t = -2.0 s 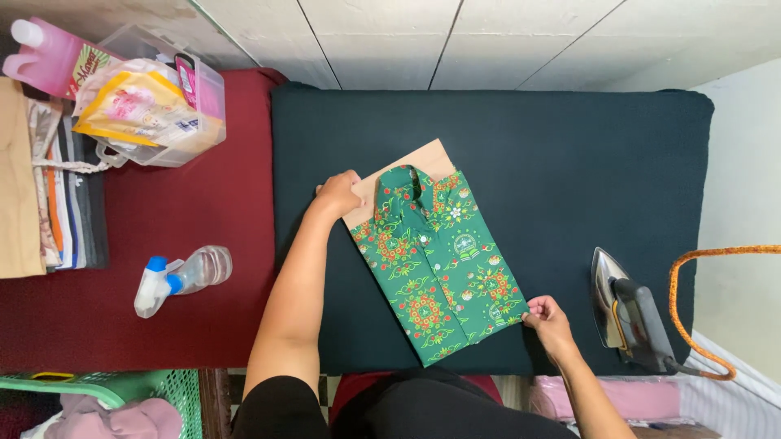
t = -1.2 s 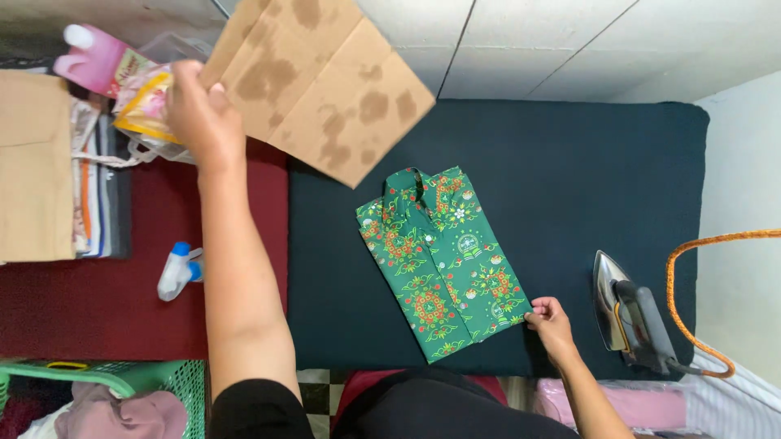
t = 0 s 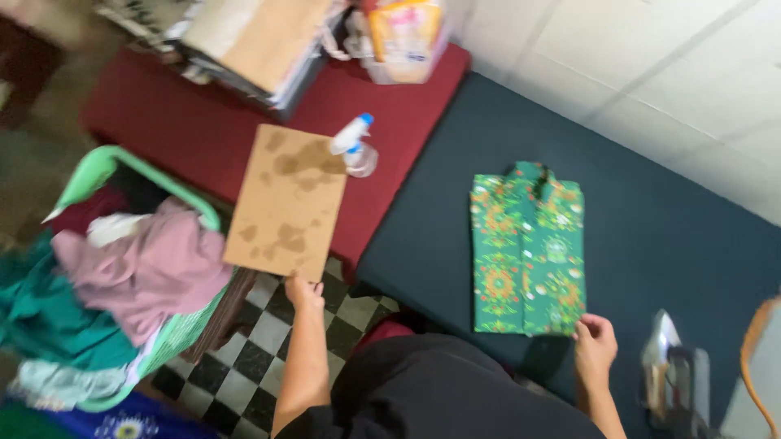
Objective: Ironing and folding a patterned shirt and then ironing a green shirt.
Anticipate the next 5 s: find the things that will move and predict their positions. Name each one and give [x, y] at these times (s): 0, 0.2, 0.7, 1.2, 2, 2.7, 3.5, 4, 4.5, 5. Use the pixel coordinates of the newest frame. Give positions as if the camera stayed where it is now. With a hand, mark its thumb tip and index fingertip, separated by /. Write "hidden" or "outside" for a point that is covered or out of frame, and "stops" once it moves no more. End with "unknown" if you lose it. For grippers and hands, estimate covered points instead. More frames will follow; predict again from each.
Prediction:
iron with orange cord: [675, 378] [675, 378] [675, 378] [675, 378] [675, 378] [675, 378] [689, 386] [613, 317] [597, 243] [597, 188]
left hand: [299, 267]/[299, 266] [299, 264]/[298, 268] [457, 226]/[453, 214] [484, 210]/[475, 203] [490, 201]/[485, 188] [492, 198]/[488, 186] [565, 243]/[589, 228] [548, 179]/[565, 172] [561, 181]/[575, 167] [495, 250]/[490, 221]
right hand: [581, 322]/[585, 318] [596, 332]/[600, 328] [588, 274]/[597, 267] [589, 210]/[594, 205] [591, 203]/[599, 196] [600, 221]/[607, 216] [694, 389]/[719, 399] [629, 326]/[646, 329] [605, 248]/[619, 246] [605, 191]/[622, 195]

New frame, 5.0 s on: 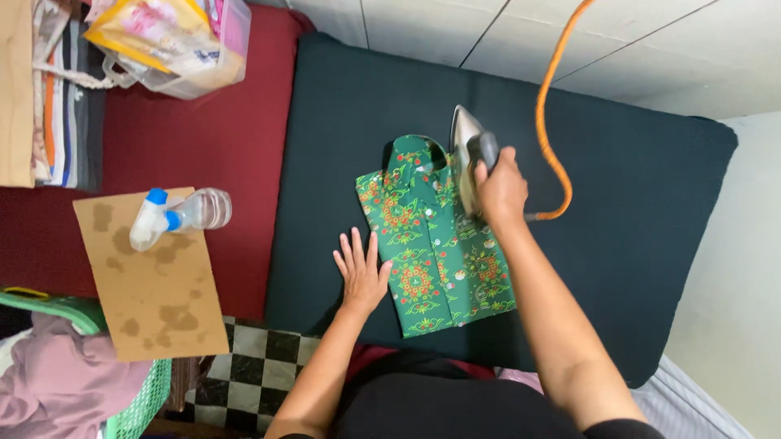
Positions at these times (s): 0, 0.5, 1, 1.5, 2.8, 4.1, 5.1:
iron with orange cord: [473, 159] [485, 200] [491, 262] [432, 278] [360, 219] [382, 219] [392, 299]
left hand: [389, 262]/[372, 233] [386, 258]/[377, 228] [384, 256]/[375, 226] [365, 231]/[356, 208] [363, 158]/[381, 146] [335, 208]/[348, 180] [342, 208]/[354, 186]
right hand: [480, 164]/[500, 162] [489, 195]/[509, 191] [498, 267]/[517, 268] [439, 298]/[456, 282] [352, 227]/[372, 216] [370, 236]/[388, 226] [377, 319]/[396, 305]

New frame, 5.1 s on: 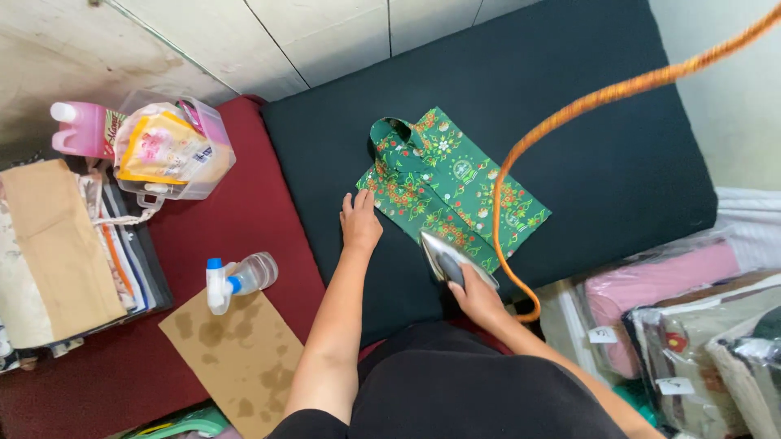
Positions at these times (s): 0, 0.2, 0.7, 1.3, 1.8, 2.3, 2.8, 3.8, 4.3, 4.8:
iron with orange cord: [453, 265] [457, 281] [448, 206] [491, 208] [479, 170] [442, 119] [476, 156] [491, 255] [384, 213] [384, 211]
left hand: [372, 215]/[371, 193] [378, 217]/[371, 193] [407, 228]/[385, 195] [411, 227]/[389, 194] [410, 229]/[389, 197] [412, 230]/[391, 198] [412, 229]/[392, 197] [380, 228]/[362, 199] [358, 244]/[339, 214] [352, 209]/[350, 187]
right hand: [450, 285]/[459, 266] [464, 291]/[469, 269] [453, 215]/[462, 200] [499, 212]/[503, 195] [482, 170]/[491, 157] [445, 116]/[457, 103] [476, 144]/[488, 137] [500, 262]/[511, 247] [382, 223]/[396, 210] [382, 219]/[398, 210]

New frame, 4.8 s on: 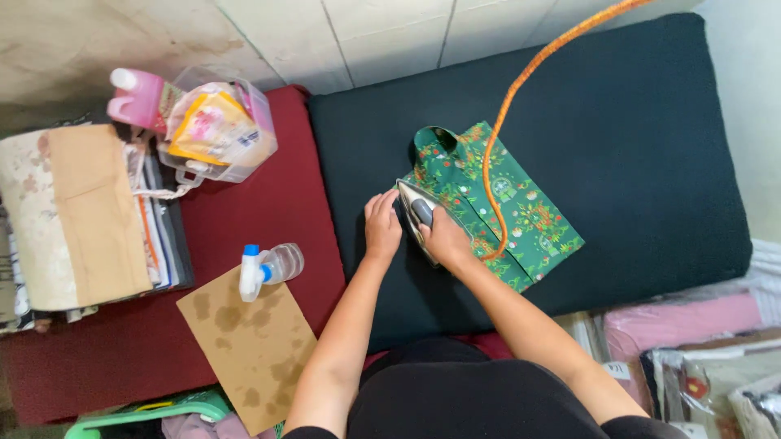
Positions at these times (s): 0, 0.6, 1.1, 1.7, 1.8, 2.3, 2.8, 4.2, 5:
green floral patterned shirt: [492, 210] [492, 210] [492, 210] [492, 210] [492, 210] [492, 210] [480, 221] [370, 345] outside
iron with orange cord: [422, 217] [496, 295] [516, 230] [537, 235] [560, 233] [607, 245] [609, 253] stops
left hand: [391, 211]/[392, 188] [406, 215]/[411, 194] [448, 252]/[447, 223] [461, 270]/[445, 248] [463, 279]/[443, 263] [485, 295]/[482, 299] [486, 303]/[482, 292] [347, 339]/[361, 317] [222, 413]/[241, 376]
right hand: [420, 225]/[436, 218] [483, 312]/[495, 296] [508, 243]/[517, 225] [521, 238]/[527, 220] [539, 240]/[545, 219] [589, 234]/[599, 221] [529, 289]/[519, 278] outside [291, 437]/[285, 419]

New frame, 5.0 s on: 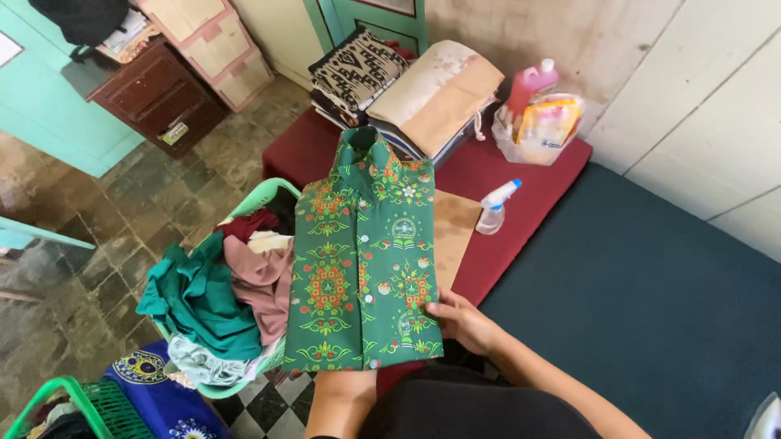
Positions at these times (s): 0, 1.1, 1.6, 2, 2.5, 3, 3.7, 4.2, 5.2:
stained brown cardboard sheet: [451, 232] [451, 232] [451, 232] [451, 232] [451, 232] [451, 232] [451, 232] [451, 232] [397, 174]
green floral patterned shirt: [364, 262] [407, 83] [421, 84] [421, 91] [421, 91] [420, 91] [419, 85] [427, 104] [427, 119]
left hand: [367, 254]/[389, 250] [375, 100]/[395, 114] [387, 79]/[408, 96] [420, 36]/[440, 55] [407, 51]/[417, 61] [396, 82]/[401, 70] [418, 109]/[417, 84] [417, 112]/[417, 89] [387, 196]/[392, 177]
right hand: [429, 305]/[416, 296] [423, 114]/[428, 109] [433, 116]/[438, 112] [434, 119]/[438, 116] [430, 126]/[435, 122] [428, 124]/[434, 120] [448, 121]/[457, 120] [491, 85]/[512, 77] [404, 260]/[396, 240]

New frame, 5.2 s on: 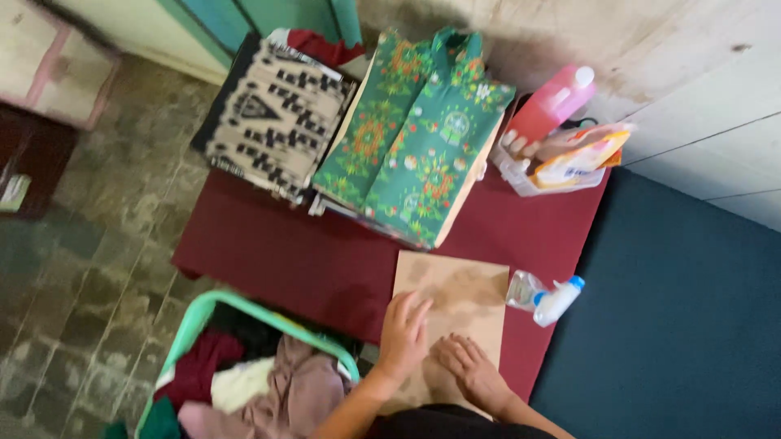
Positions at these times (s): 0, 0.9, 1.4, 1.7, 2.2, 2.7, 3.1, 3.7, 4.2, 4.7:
stained brown cardboard sheet: [448, 323] outside outside outside stops
left hand: [424, 320]/[425, 297] [442, 407]/[432, 390] outside outside outside outside outside outside outside outside
right hand: [456, 373]/[440, 351] [532, 375]/[530, 352] [501, 431]/[492, 410] [509, 437]/[504, 423] outside outside outside/[427, 436] outside outside [379, 425]/[379, 375]

